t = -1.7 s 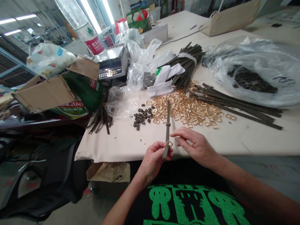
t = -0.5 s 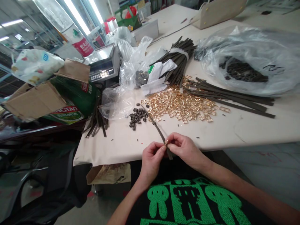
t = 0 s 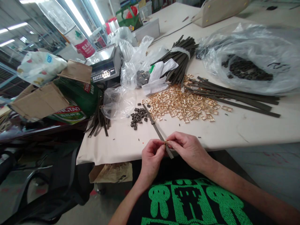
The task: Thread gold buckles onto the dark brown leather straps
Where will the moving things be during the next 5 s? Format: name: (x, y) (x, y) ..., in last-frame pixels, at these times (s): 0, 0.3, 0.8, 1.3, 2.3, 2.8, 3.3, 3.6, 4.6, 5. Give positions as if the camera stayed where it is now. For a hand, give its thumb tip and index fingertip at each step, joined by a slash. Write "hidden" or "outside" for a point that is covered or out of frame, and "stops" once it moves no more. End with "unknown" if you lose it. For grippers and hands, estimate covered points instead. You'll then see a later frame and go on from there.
left hand: (166, 145)/(164, 145) (168, 146)/(166, 148) (168, 141)/(164, 144) (168, 142)/(167, 144) (171, 147)/(168, 147) (164, 144)/(163, 146) (162, 143)/(164, 148) (162, 143)/(161, 148) (159, 142)/(161, 147) (160, 141)/(161, 147)
right hand: (168, 141)/(167, 145) (170, 143)/(169, 148) (173, 146)/(164, 145) (170, 145)/(171, 150) (168, 138)/(171, 142) (165, 146)/(160, 146) (162, 146)/(161, 147) (163, 147)/(165, 150) (167, 151)/(166, 155) (168, 151)/(167, 156)

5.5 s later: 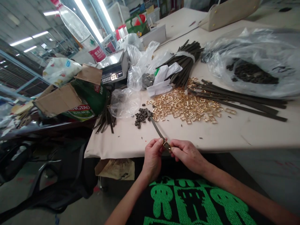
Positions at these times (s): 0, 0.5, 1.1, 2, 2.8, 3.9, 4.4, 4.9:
dark brown leather strap: (157, 131) (157, 130) (158, 129) (160, 128) (163, 127) (172, 129) (176, 121) (182, 123)
gold buckle: (166, 145) (167, 148) (167, 148) (169, 146) (172, 142) (185, 142) (190, 139) (194, 139)
left hand: (163, 139)/(165, 142) (164, 139)/(162, 143) (165, 140)/(162, 143) (166, 142)/(164, 145) (156, 127)/(157, 127) (160, 119)/(167, 116) (180, 137)/(188, 130) (161, 126)/(161, 128)
right hand: (172, 149)/(172, 156) (172, 150)/(172, 157) (168, 151)/(169, 157) (168, 148)/(168, 156) (170, 143)/(170, 150) (181, 146)/(184, 154) (187, 144)/(189, 151) (192, 140)/(191, 147)

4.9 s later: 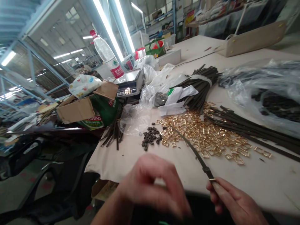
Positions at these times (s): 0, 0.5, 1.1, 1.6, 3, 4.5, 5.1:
dark brown leather strap: (197, 154) (194, 151) (190, 155) (186, 156) (184, 159) stops
gold buckle: (212, 180) (210, 180) (205, 181) (200, 183) (201, 190) (197, 186) (197, 185)
small dark leather keeper loop: hidden (166, 126) (188, 169) (188, 171) (198, 182) (194, 181) (192, 183)
left hand: (173, 162)/(173, 163) (164, 129)/(167, 128) (193, 174)/(181, 167) (194, 179)/(183, 173) (201, 188)/(195, 180) (196, 187)/(191, 180) (189, 180)/(192, 179)
right hand: (210, 182)/(208, 190) (209, 181)/(204, 191) (205, 184)/(202, 195) (204, 188)/(205, 203) (209, 194)/(211, 204) (202, 191)/(205, 202) (202, 189)/(205, 200)

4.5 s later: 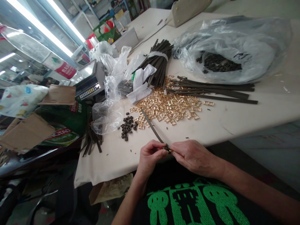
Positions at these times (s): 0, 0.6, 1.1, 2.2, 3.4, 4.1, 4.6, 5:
dark brown leather strap: (156, 133) (155, 134) (154, 133) (152, 138) (144, 143) (141, 148) (135, 162) (148, 160)
left hand: (167, 151)/(164, 148) (162, 148)/(165, 147) (164, 151)/(164, 146) (162, 150)/(162, 152) (165, 153)/(165, 142) (161, 151)/(159, 148) (164, 153)/(164, 153) (164, 153)/(165, 152)
right hand: (174, 152)/(178, 158) (173, 150)/(177, 157) (171, 150)/(175, 155) (168, 155)/(171, 158) (169, 149)/(163, 151) (169, 150)/(171, 156) (169, 151)/(171, 157) (164, 152)/(165, 152)

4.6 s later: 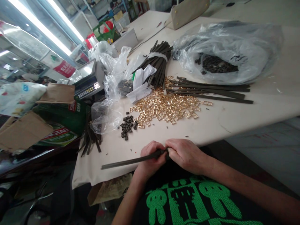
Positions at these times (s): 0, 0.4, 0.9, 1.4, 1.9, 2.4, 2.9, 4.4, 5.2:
dark brown leather strap: (136, 161) (149, 158) (144, 154) (140, 151) (135, 147) (136, 147) (138, 149) (145, 142) (148, 144)
gold buckle: (167, 151) hidden hidden hidden (173, 154) (171, 161) (169, 158) stops
right hand: (170, 149)/(171, 155) (165, 150)/(166, 150) unknown

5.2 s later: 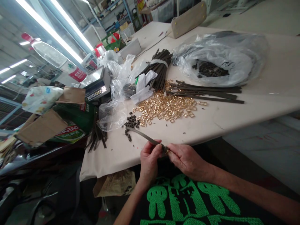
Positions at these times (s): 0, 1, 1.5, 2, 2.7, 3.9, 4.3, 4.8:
dark brown leather strap: (148, 139) (139, 145) (119, 156) hidden hidden hidden hidden hidden
gold buckle: (167, 149) (147, 143) (138, 140) hidden hidden hidden hidden hidden
dark brown leather strap: hidden hidden hidden hidden (221, 93) (171, 153) (174, 150) (171, 152)
left hand: (160, 145)/(159, 141) (162, 150)/(161, 143) (125, 138)/(127, 140) (91, 114)/(91, 115) (116, 144)/(117, 141) (148, 141)/(152, 144) (152, 142)/(155, 145) (163, 154)/(170, 149)

